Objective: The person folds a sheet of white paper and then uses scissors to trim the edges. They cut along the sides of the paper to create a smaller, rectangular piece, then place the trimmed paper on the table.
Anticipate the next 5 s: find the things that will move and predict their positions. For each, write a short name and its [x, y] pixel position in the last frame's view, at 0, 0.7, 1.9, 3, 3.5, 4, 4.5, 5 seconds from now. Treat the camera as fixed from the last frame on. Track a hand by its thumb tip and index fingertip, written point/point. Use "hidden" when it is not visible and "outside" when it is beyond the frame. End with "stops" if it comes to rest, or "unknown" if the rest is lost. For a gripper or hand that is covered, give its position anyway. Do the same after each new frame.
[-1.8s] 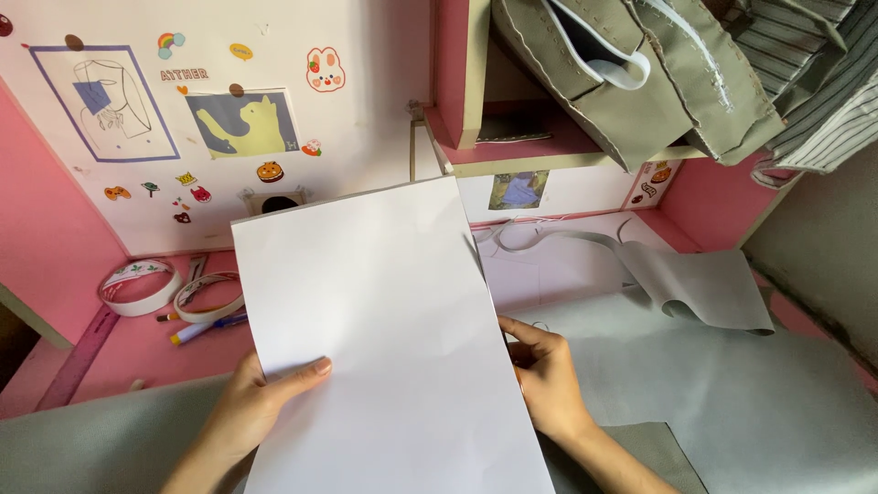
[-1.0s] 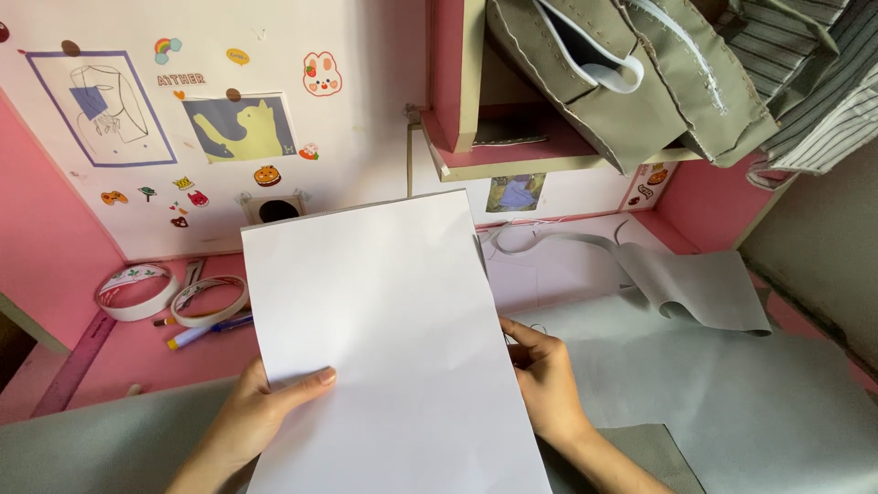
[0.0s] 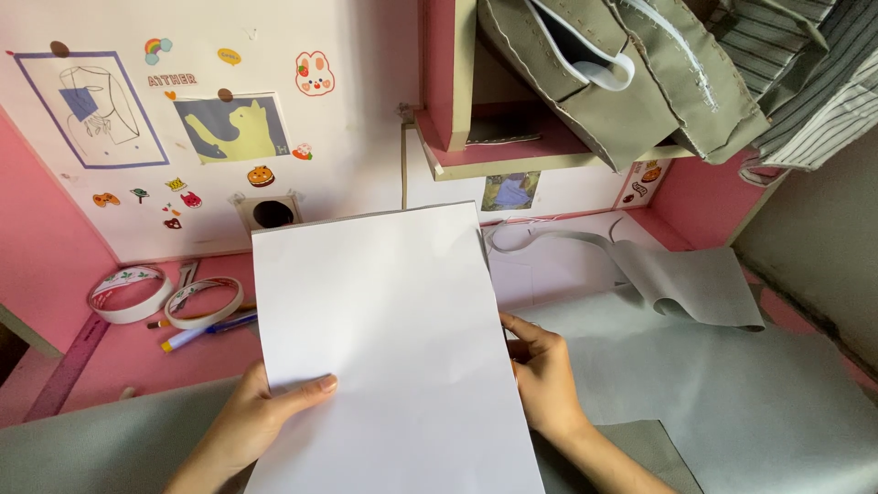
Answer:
white paper sheet with grey backing: [388, 368] [392, 371] [398, 373] [399, 373] [403, 374] [403, 374] [400, 426] [366, 387]
orange-handled scissors: [502, 322] [507, 322] [518, 329] [515, 319] [521, 315] [521, 316] [527, 298] [524, 312]
left hand: [332, 384]/[333, 364] [339, 390]/[340, 374] [341, 393]/[342, 382] [344, 396]/[346, 381] [344, 404]/[350, 378] [346, 402]/[352, 380] [331, 455]/[352, 410] [146, 345]/[180, 341]
right hand: [485, 358]/[471, 314] [490, 352]/[473, 313] [501, 353]/[481, 308] [494, 344]/[482, 306] [502, 345]/[486, 309] [497, 341]/[487, 300] [533, 294]/[494, 304] [491, 345]/[519, 342]

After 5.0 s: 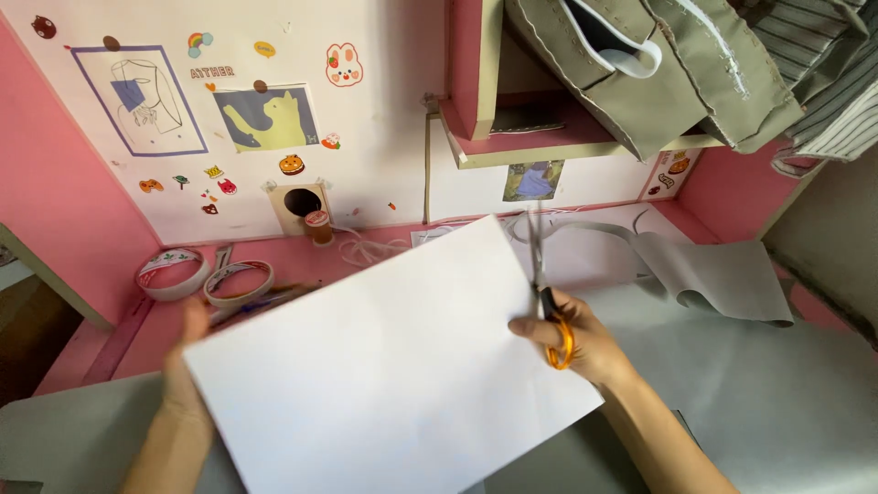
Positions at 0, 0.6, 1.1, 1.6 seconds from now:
white paper sheet with grey backing: [391, 368] [400, 319] [392, 350] [375, 376]
orange-handled scissors: [546, 299] [566, 285] [545, 297] [548, 290]
left hand: [190, 323]/[220, 321] [274, 318]/[282, 297] [264, 308]/[238, 326] [240, 304]/[236, 284]
right hand: [512, 330]/[540, 328] [525, 315]/[540, 305] [511, 331]/[520, 310] [542, 318]/[555, 318]

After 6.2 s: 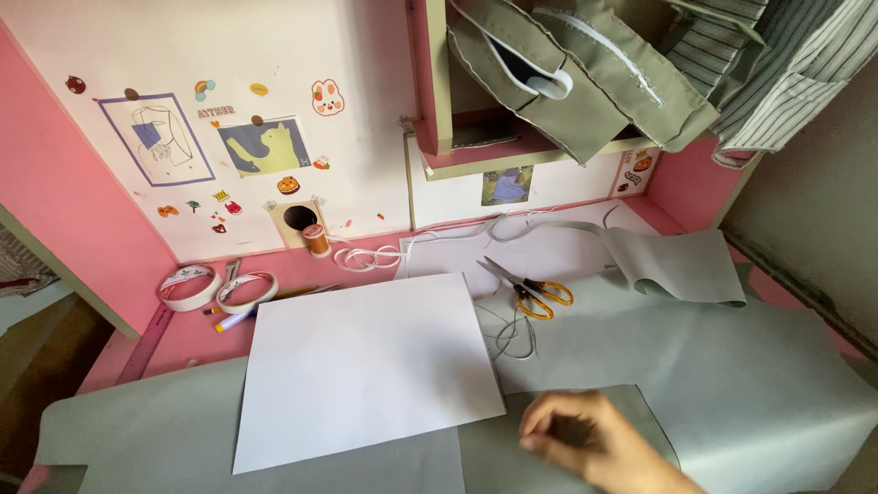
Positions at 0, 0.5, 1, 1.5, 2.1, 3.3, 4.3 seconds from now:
white paper sheet with grey backing: [368, 365] [368, 365] [368, 365] [368, 365] [368, 365] [386, 336] [263, 245]
orange-handled scissors: [527, 290] [530, 288] [552, 260] [560, 243] [527, 236] [507, 240] [460, 285]
right hand: [528, 447]/[519, 437] [547, 306]/[548, 282] [557, 292]/[570, 275] [560, 268]/[574, 243] [534, 260]/[533, 239] [510, 265]/[514, 242] [462, 312]/[448, 290]

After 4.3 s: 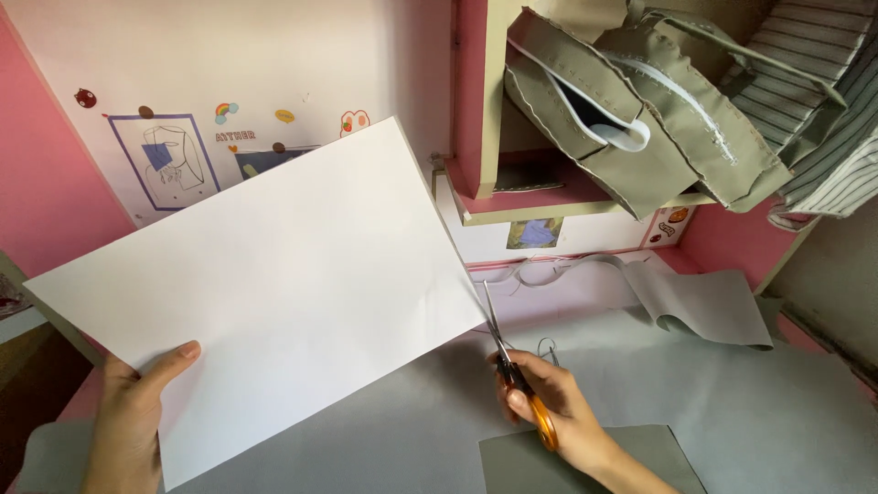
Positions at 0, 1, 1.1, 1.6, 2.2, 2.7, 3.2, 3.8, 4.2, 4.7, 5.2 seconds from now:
white paper sheet with grey backing: [274, 295] [274, 294] [272, 293] [267, 295] [276, 300] [286, 307] [284, 302] [284, 303] [297, 310] [306, 314] [304, 314]
left hand: [196, 347]/[178, 315] [194, 351]/[175, 313] [190, 351]/[172, 312] [189, 349]/[161, 301] [195, 353]/[170, 309] [210, 351]/[189, 309] [205, 353]/[186, 315] [206, 353]/[190, 321] [218, 356]/[202, 317] [230, 356]/[213, 315] [226, 353]/[216, 317]
right hand: [507, 397]/[488, 364] [500, 400]/[493, 364] [499, 402]/[493, 362] [495, 406]/[493, 359] [507, 400]/[493, 362] [507, 401]/[493, 358] [500, 403]/[494, 356] [497, 401]/[493, 358] [518, 399]/[497, 350] stops

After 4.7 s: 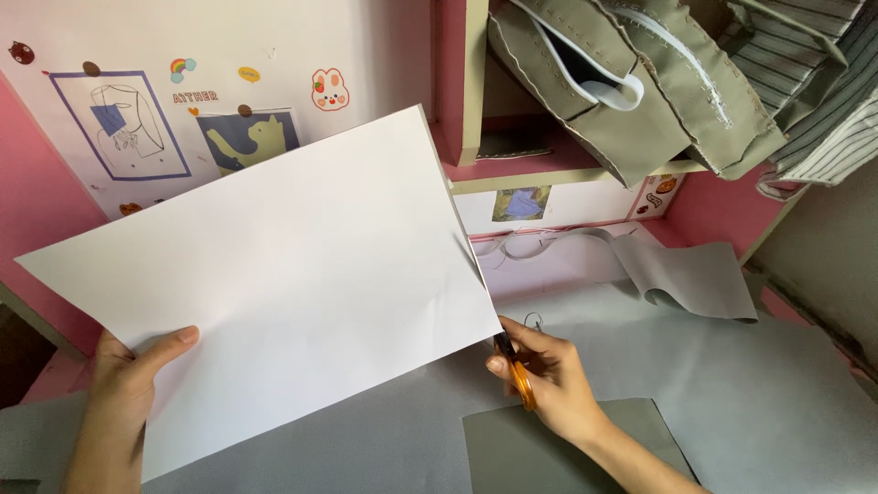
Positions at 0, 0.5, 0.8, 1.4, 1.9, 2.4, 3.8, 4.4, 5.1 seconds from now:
white paper sheet with grey backing: [280, 288] [278, 288] [284, 290] [285, 289] [287, 291] [299, 299] [328, 316] [327, 314] [345, 327]
orange-handled scissors: [503, 339] [503, 340] [505, 339] [504, 341] [506, 342] [512, 347] [513, 323] [512, 322] [515, 308]
left hand: [195, 332]/[174, 289] [191, 329]/[179, 291] [197, 331]/[177, 285] [197, 333]/[174, 284] [199, 332]/[180, 285] [209, 337]/[188, 288] [232, 342]/[218, 296] [231, 341]/[216, 300] [249, 349]/[236, 306]
right hand: [488, 362]/[482, 318] [490, 364]/[485, 321] [491, 362]/[483, 316] [487, 364]/[484, 319] [488, 361]/[479, 318] [489, 366]/[487, 316] [495, 353]/[492, 306] [496, 350]/[493, 306] [505, 345]/[498, 305]

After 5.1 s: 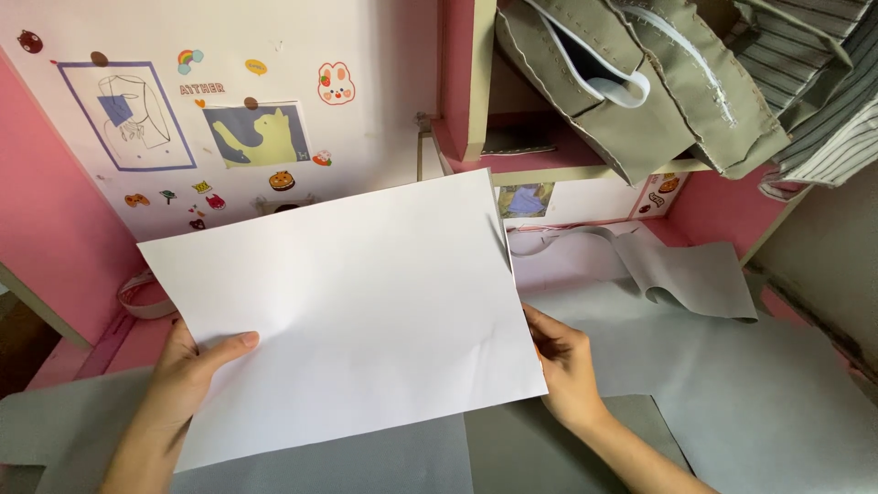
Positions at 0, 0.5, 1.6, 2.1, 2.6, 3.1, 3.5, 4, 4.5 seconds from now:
white paper sheet with grey backing: [348, 320] [345, 319] [345, 322] [360, 334] [359, 334] [366, 343] [363, 341] [366, 349] [367, 348]
orange-handled scissors: [519, 302] [518, 301] [513, 291] [523, 289] [524, 289] [534, 308] [534, 310] [538, 310] [537, 303]
left hand: [254, 339]/[241, 297] [250, 339]/[239, 297] [250, 338]/[238, 297] [259, 342]/[251, 299] [259, 342]/[247, 297] [264, 346]/[256, 301] [263, 346]/[256, 301] [268, 350]/[258, 310] [269, 349]/[259, 303]

